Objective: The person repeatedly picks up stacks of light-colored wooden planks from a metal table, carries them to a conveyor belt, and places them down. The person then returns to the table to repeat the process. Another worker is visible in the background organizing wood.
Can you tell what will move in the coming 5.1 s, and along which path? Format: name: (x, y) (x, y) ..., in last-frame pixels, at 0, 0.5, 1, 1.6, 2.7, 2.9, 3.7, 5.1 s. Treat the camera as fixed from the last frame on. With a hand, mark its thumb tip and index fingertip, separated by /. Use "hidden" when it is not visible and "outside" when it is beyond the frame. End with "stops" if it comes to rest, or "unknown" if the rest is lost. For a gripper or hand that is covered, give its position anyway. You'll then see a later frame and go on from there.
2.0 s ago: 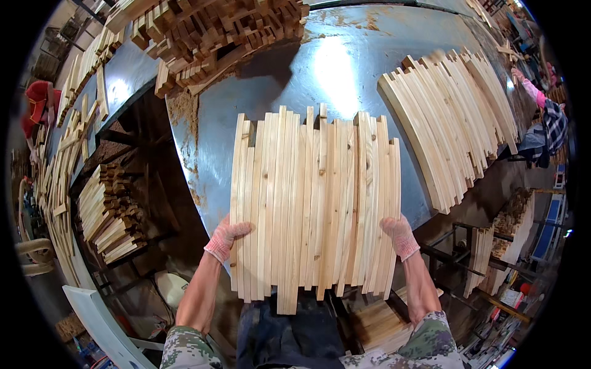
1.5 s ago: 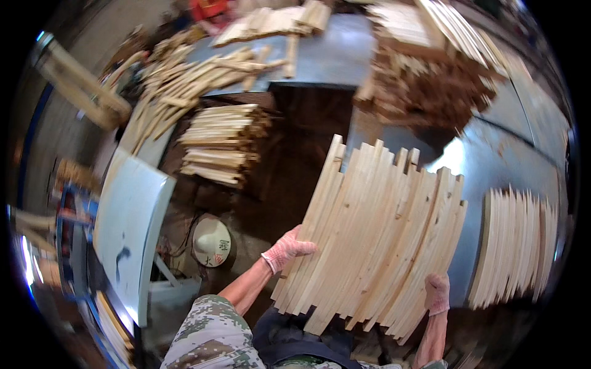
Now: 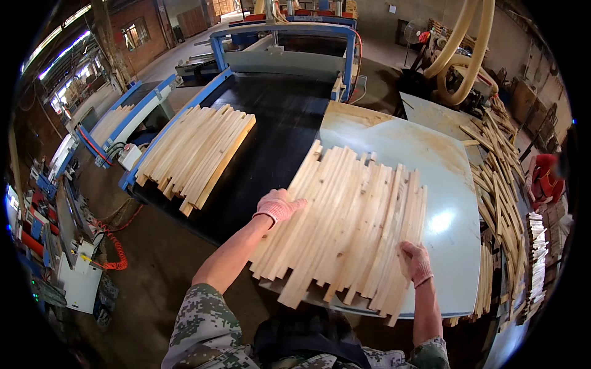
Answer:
wide bundle of light wooden planks: (342, 226) (284, 187) (273, 180) (267, 183) (255, 169) (255, 169) (255, 169) hidden
small bunch of light wooden planks: hidden hidden (322, 189) (340, 207) (346, 205) (346, 205) (346, 205) hidden
left hand: (306, 202)/(282, 192) (243, 182)/(227, 165) (250, 191)/(243, 168) (245, 194)/(243, 170) (136, 158)/(127, 147) (154, 183)/(165, 181) (232, 292)/(238, 295) outside/(426, 365)
right hand: (405, 244)/(404, 243) (326, 187)/(336, 181) (305, 183)/(331, 166) (320, 190)/(336, 176) (285, 188)/(312, 180) (292, 188)/(317, 182) (259, 345)/(263, 346) outside

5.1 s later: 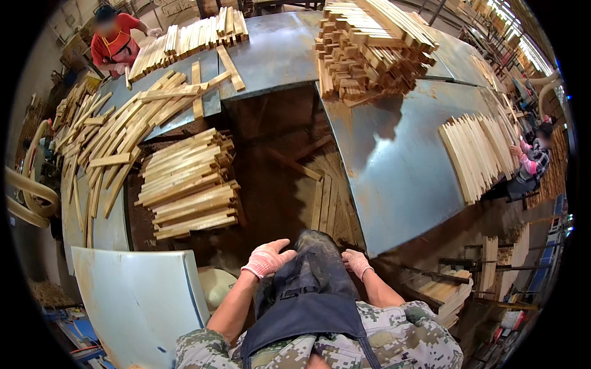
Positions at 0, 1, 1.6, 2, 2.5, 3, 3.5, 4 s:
single flat wooden plank: (231, 68) (231, 68) (231, 70) (198, 79) (184, 85) stops
handful of wooden strips: (231, 23) (231, 23) (231, 23) (231, 23) (250, 20) (266, 22) (270, 25) (271, 29)
left hand: (295, 252)/(285, 240) (229, 100)/(220, 90) (197, 90)/(190, 83) (199, 62)/(190, 59) (233, 45)/(224, 44) (266, 29)/(251, 29) (263, 38)/(252, 36) (261, 38)/(259, 44)
right hand: (344, 253)/(342, 253) (262, 111)/(268, 111) (236, 93)/(247, 86) (206, 96)/(209, 92) (259, 33)/(270, 28) (274, 29)/(284, 25) (269, 30)/(273, 29) (267, 32)/(275, 35)

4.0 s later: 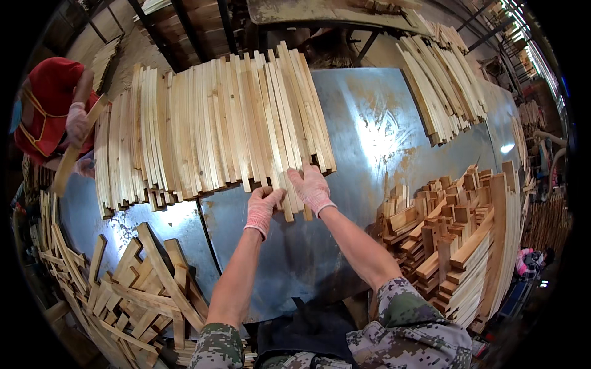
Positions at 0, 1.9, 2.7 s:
long pale wooden strip: (279, 148) (355, 290) (306, 286)
long tan wooden strip: hidden (490, 268) (302, 283)
left hand: (282, 191)/(276, 191) (337, 340)/(340, 315) (309, 348)/(306, 326)
right hand: (291, 169)/(304, 161) (478, 295)/(500, 283) (302, 305)/(300, 279)

